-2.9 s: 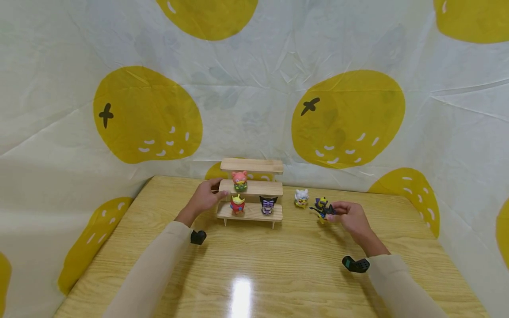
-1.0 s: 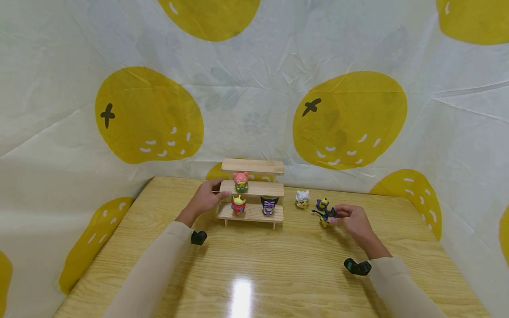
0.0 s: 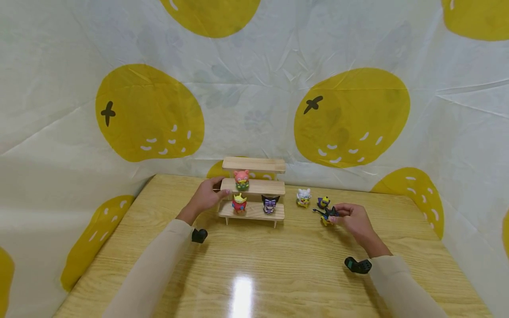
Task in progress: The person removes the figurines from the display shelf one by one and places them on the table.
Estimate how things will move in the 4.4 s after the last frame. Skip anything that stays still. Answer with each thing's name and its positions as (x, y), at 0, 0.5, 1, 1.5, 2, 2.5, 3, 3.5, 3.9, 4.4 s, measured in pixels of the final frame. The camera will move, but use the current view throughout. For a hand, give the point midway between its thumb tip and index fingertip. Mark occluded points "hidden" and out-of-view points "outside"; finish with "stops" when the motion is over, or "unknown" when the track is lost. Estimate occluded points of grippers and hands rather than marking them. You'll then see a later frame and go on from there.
right hand: (336, 214) (336, 214) (335, 215) (334, 215) (333, 215) (334, 215) (333, 215) (334, 213) (342, 205) (337, 201)

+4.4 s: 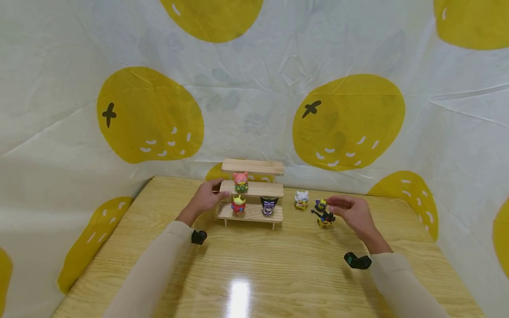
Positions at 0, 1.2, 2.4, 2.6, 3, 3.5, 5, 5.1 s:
right hand: (334, 203) (314, 198) (302, 195) (299, 194) (294, 191) (286, 188) (264, 184) (263, 184)

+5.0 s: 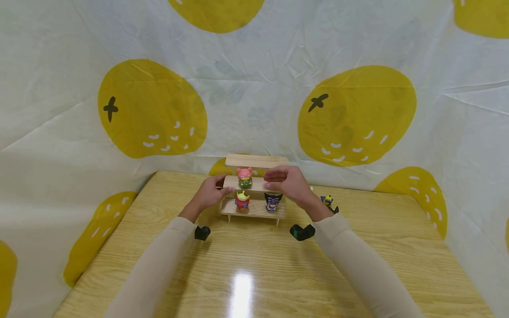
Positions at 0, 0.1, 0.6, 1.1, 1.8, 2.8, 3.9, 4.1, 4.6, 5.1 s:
pink and green figurine: (245, 178) (245, 178) (245, 178) (245, 178) (244, 178) (250, 177) (262, 175) (264, 175) (271, 175) (275, 177)
right hand: (269, 180) (267, 180) (261, 177) (253, 174) (248, 175) (252, 172) (265, 172) (267, 172) (274, 172) (278, 174)

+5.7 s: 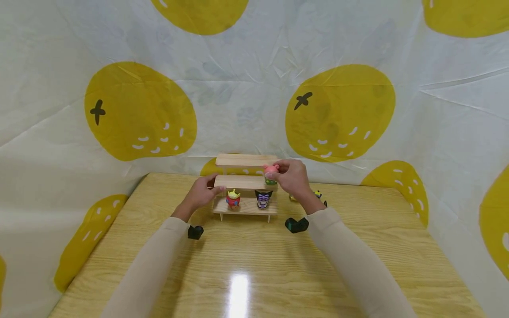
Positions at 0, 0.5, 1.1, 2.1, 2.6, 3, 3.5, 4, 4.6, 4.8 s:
pink and green figurine: (270, 174) (278, 175) (286, 179) (293, 185) (296, 187) (297, 189) (297, 192) stops
right hand: (274, 171) (281, 171) (289, 176) (297, 182) (299, 184) (301, 186) (302, 189) stops

